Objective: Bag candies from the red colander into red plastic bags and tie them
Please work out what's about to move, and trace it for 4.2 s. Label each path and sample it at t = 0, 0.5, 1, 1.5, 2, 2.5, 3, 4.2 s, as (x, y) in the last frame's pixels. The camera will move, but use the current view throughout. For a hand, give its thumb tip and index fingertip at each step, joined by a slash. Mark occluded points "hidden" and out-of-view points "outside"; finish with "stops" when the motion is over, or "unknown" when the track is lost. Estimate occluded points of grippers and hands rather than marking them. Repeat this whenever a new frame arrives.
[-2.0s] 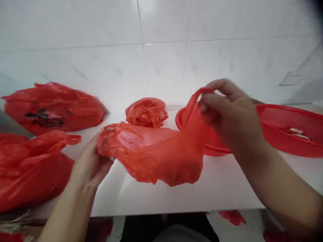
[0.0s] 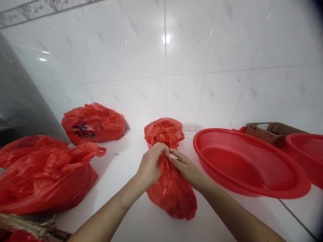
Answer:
small red plastic bag: (172, 190) (168, 186) (165, 189) (162, 192) (164, 185) (170, 187) (169, 191) (163, 188)
left hand: (159, 165)/(167, 160) (162, 161)/(166, 167) (146, 163)/(150, 161) (155, 166)/(158, 169) (154, 166)/(149, 167) (158, 162)/(163, 163) (153, 162)/(157, 169) (154, 171)/(157, 167)
right hand: (169, 160)/(163, 156) (186, 169)/(183, 172) (179, 173)/(177, 170) (164, 205)/(169, 191) (180, 191)/(177, 187) (184, 188)/(180, 178) (189, 190)/(179, 180) (170, 185)/(170, 187)

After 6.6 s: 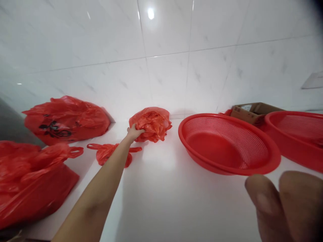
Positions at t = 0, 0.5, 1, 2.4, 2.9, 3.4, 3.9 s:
small red plastic bag: hidden hidden hidden (184, 140) (184, 140) (180, 152) (180, 183)
red plastic colander: (299, 138) (299, 138) (299, 138) (251, 152) (264, 155) stops

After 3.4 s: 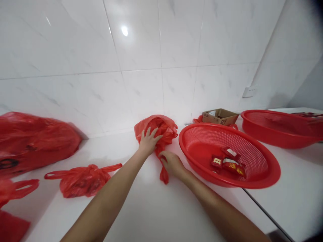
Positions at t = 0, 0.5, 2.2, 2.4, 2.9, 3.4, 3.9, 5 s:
small red plastic bag: (163, 161) (163, 195) (152, 211) (162, 219) (169, 213) (173, 209) (188, 230) (167, 222)
red and yellow candy packet: (234, 167) (234, 167) (234, 167) (234, 167) (235, 168) (236, 168) (202, 157) (173, 202)
left hand: (155, 144)/(162, 136) (150, 140)/(154, 131) (140, 217)/(145, 206) (146, 198)/(152, 189) (125, 217)/(135, 202) (143, 215)/(142, 185) (150, 216)/(157, 202) (140, 225)/(129, 192)
right hand: (164, 157)/(159, 157) (196, 228)/(188, 237) (170, 195)/(160, 184) (172, 210)/(152, 201) (212, 182)/(196, 173) (223, 159)/(220, 156) (196, 143)/(192, 144) unknown

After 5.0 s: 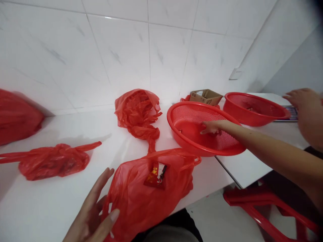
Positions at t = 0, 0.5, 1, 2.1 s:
small red plastic bag: (149, 192) (150, 197) (152, 202) (150, 190)

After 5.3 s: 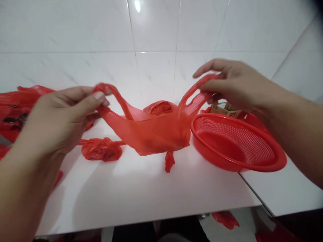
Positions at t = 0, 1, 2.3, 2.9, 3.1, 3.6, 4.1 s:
small red plastic bag: (157, 133) (126, 151) (139, 166) (143, 167) (139, 169) (136, 170) (127, 174)
right hand: (202, 87)/(196, 80) (148, 122)/(143, 121) (157, 140)/(161, 150) (150, 158)/(153, 156) (153, 156)/(157, 156) (155, 162)/(158, 160) (149, 158)/(159, 162)

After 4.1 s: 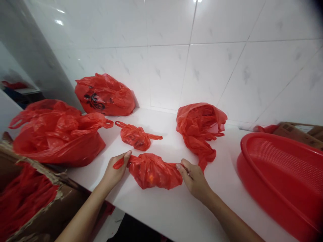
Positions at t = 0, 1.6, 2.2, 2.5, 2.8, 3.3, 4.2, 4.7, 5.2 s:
small red plastic bag: (154, 172) (132, 139) (142, 120) stops
small red plastic bag: (203, 151) (203, 151) (203, 151) (205, 156) (186, 162) (185, 152) (180, 146) (177, 146) (180, 144)
left hand: (133, 153)/(128, 166) (140, 128)/(139, 125) (153, 117)/(159, 113) (182, 148)/(186, 142) (184, 150)/(186, 148) (179, 141)/(178, 142) (168, 134)/(172, 136) (164, 131)/(172, 130) (162, 129)/(175, 133)
right hand: (179, 164)/(190, 173) (176, 166)/(174, 166) (187, 160)/(183, 159) (205, 157)/(201, 150) (201, 150)/(201, 149) (191, 157)/(190, 147) (203, 145)/(204, 147) (201, 147)/(201, 148) (201, 149)/(202, 147)

